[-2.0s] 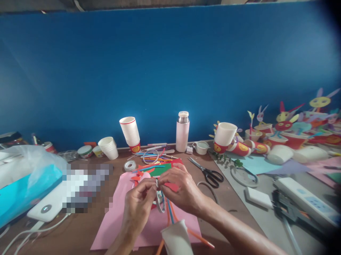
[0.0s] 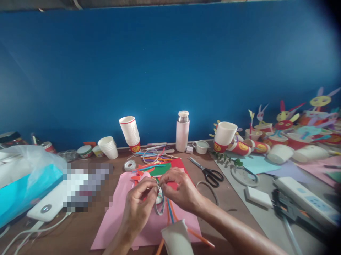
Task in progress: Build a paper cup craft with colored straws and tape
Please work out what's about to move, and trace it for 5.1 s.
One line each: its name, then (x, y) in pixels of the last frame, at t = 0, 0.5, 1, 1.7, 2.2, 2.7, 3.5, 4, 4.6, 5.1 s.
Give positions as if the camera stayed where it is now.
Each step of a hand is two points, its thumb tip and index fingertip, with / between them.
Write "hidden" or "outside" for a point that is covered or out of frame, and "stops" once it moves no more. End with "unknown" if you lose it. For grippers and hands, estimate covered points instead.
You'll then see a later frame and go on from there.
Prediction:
right hand: (164, 184)/(162, 190) (163, 185)/(160, 192) (162, 186)/(161, 194) (162, 187)/(161, 194) (160, 186)/(157, 191) (159, 189)/(155, 191) (158, 189)/(153, 190) (160, 189)/(156, 193) (164, 188)/(161, 194) (164, 186)/(160, 191)

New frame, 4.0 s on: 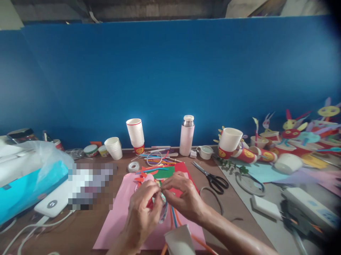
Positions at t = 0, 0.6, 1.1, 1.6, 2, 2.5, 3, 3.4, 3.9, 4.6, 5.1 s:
white tape strip: (164, 203) (165, 200) (166, 199) (164, 200) (165, 202) (166, 202) (165, 200) (163, 198) (164, 199) (161, 195) (164, 194)
left hand: (159, 193)/(164, 197) (162, 192)/(165, 199) (163, 191)/(163, 195) (161, 192)/(163, 195) (161, 190)/(164, 193) (161, 192)/(165, 189) (161, 191)/(163, 193) (160, 191)/(163, 194) (163, 191)/(162, 196) (159, 187)/(159, 190) (156, 188)/(155, 189)
right hand: (165, 190)/(161, 194) (169, 190)/(166, 195) (170, 188)/(166, 192) (168, 191)/(165, 196) (168, 191)/(165, 195) (167, 187)/(164, 193) (167, 189)/(164, 193) (166, 191)/(163, 195) (168, 191)/(164, 196) (168, 188)/(166, 194) (169, 185)/(170, 189)

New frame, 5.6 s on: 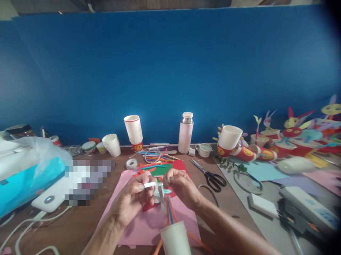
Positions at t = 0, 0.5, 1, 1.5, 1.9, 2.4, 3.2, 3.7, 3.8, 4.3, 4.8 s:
white paper cup with colored straws: (175, 239) (175, 239) (175, 239) (175, 239) (175, 239) (175, 239) (175, 239) (175, 239) (175, 239) (175, 239) (172, 246)
white tape strip: (159, 188) (156, 183) (152, 184) (163, 181) (164, 183) (163, 185) (166, 182) (169, 181) (170, 181) (169, 184) (167, 184)
left hand: (145, 186)/(145, 186) (141, 185)/(142, 183) (141, 176)/(142, 174) (143, 176)/(142, 176) (150, 176)/(151, 175) (163, 181)/(163, 185) (155, 178)/(156, 185) (151, 174)/(152, 181) (152, 174)/(154, 181) (167, 188)/(167, 181) (170, 187)/(173, 182)
right hand: (171, 179)/(170, 182) (177, 168)/(177, 175) (181, 164)/(181, 169) (185, 160)/(186, 166) (183, 160)/(184, 166) (174, 170)/(174, 177) (179, 165)/(179, 170) (182, 162)/(182, 167) (182, 162)/(182, 166) (181, 164)/(181, 169) (179, 166)/(179, 172)

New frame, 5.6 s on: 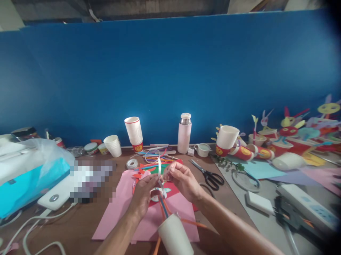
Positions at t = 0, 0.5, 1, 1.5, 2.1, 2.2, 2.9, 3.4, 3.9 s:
white paper cup with colored straws: (175, 236) (174, 233) (171, 222) (166, 214) stops
white tape strip: (160, 176) (156, 180) (149, 177) (137, 171) (135, 170) (135, 170) (138, 171) stops
left hand: (158, 176)/(162, 179) (154, 173)/(157, 176) (148, 170)/(150, 175) (139, 167)/(141, 170) (137, 166)/(137, 168) (137, 166)/(138, 168) (140, 167)/(141, 169) stops
right hand: (171, 169)/(172, 175) (169, 173)/(169, 176) (169, 169)/(170, 174) (163, 177)/(165, 182) (165, 179)/(166, 185) (164, 179)/(165, 187) (175, 174)/(175, 183) (203, 168)/(203, 166) (211, 176)/(208, 171)

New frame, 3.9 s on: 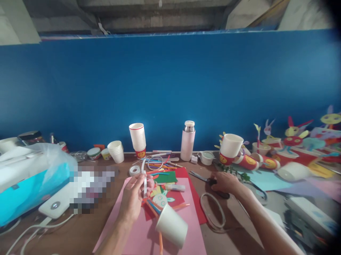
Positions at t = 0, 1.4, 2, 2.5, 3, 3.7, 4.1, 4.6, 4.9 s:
white paper cup with colored straws: (172, 226) (171, 231) (170, 231) stops
black-handled scissors: (209, 182) (164, 202) (164, 201) (163, 201) (162, 199) (162, 198) (162, 198) (182, 174) (192, 176)
left hand: (147, 176)/(148, 177) (141, 174)/(140, 172) (142, 174)/(143, 172) (141, 175)/(143, 172) (142, 176)/(144, 172) (142, 175)/(143, 173) (147, 177)/(152, 172) (145, 177)/(145, 175) (146, 178)/(145, 176)
right hand: (216, 186)/(213, 180) (170, 217)/(166, 208) (168, 212)/(167, 207) (164, 211)/(163, 206) (162, 210)/(160, 204) (161, 210)/(161, 202) (162, 211)/(161, 203) (183, 183)/(181, 173) (198, 181)/(198, 177)

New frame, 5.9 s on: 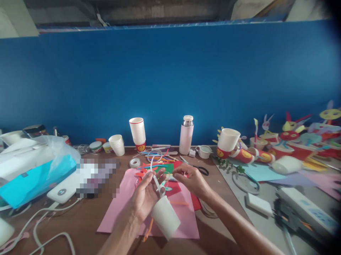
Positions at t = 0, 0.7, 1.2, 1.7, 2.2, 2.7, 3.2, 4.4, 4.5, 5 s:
white tape strip: (155, 177) (156, 178) (158, 179) (153, 178) (150, 177) (148, 177) stops
right hand: (176, 174)/(173, 175) (173, 176)/(171, 177) (175, 173)/(174, 177) (204, 156)/(202, 157) (205, 171)/(207, 168) (207, 173)/(207, 170) (212, 173)/(210, 174) (211, 161)/(210, 163) stops

